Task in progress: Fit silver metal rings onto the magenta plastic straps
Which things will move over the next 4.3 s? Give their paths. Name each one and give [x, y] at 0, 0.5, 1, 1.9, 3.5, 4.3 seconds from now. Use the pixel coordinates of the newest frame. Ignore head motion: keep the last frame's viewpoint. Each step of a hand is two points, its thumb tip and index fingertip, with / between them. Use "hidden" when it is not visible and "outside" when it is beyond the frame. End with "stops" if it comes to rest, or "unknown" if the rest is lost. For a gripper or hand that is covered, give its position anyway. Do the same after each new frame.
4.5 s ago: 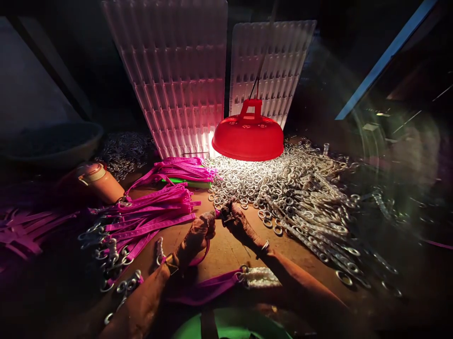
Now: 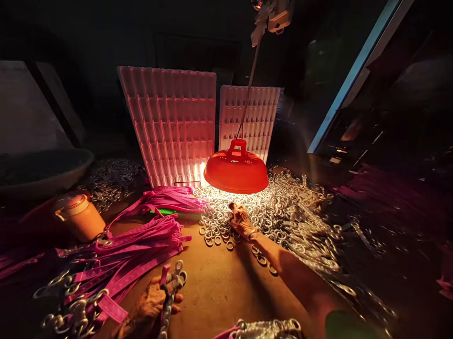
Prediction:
magenta plastic strap: hidden [191, 242] [192, 258] [198, 270] [189, 306] [193, 275]
right hand: [231, 216]/[226, 211] [229, 199]/[224, 198] [225, 227]/[224, 229] [213, 273]/[211, 269] [208, 264]/[212, 270] [204, 267]/[206, 270]

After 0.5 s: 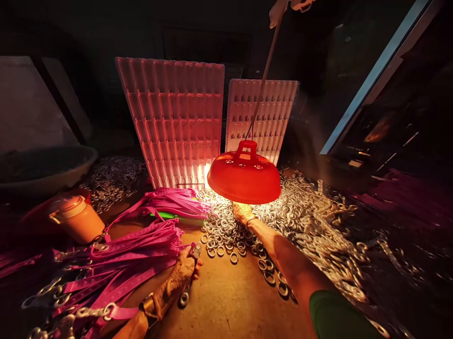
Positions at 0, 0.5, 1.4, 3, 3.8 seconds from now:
magenta plastic strap: [191, 252] [190, 276] [196, 289] [183, 335] [191, 294]
left hand: [200, 253]/[198, 251] [205, 272]/[202, 270] [203, 296]/[195, 304] [204, 288]/[205, 294] [207, 290]/[205, 304]
right hand: [235, 204]/[229, 203] [229, 239]/[227, 240] [213, 293]/[211, 289] [208, 283]/[212, 290] [204, 284]/[205, 289]

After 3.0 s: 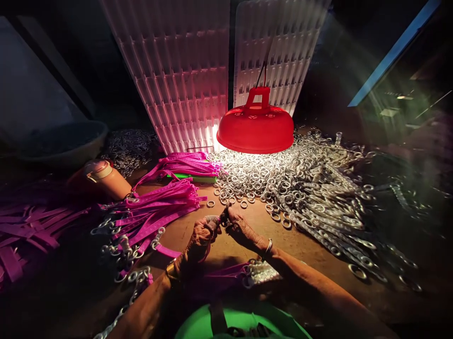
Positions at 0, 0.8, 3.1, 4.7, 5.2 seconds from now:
magenta plastic strap: [207, 247] [210, 226] hidden hidden hidden
right hand: [223, 218]/[227, 223] [220, 220]/[221, 222] [272, 203]/[264, 197] [231, 186]/[228, 186] [237, 172]/[232, 172]

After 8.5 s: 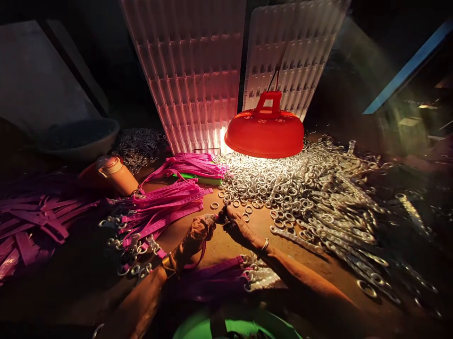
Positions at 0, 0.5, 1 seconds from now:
magenta plastic strap: [202, 254] [202, 252] [225, 285]
left hand: [217, 219]/[213, 228] [217, 226]/[213, 235] [228, 281]/[219, 301]
right hand: [224, 216]/[224, 220] [220, 224]/[220, 221] [235, 313]/[230, 293]

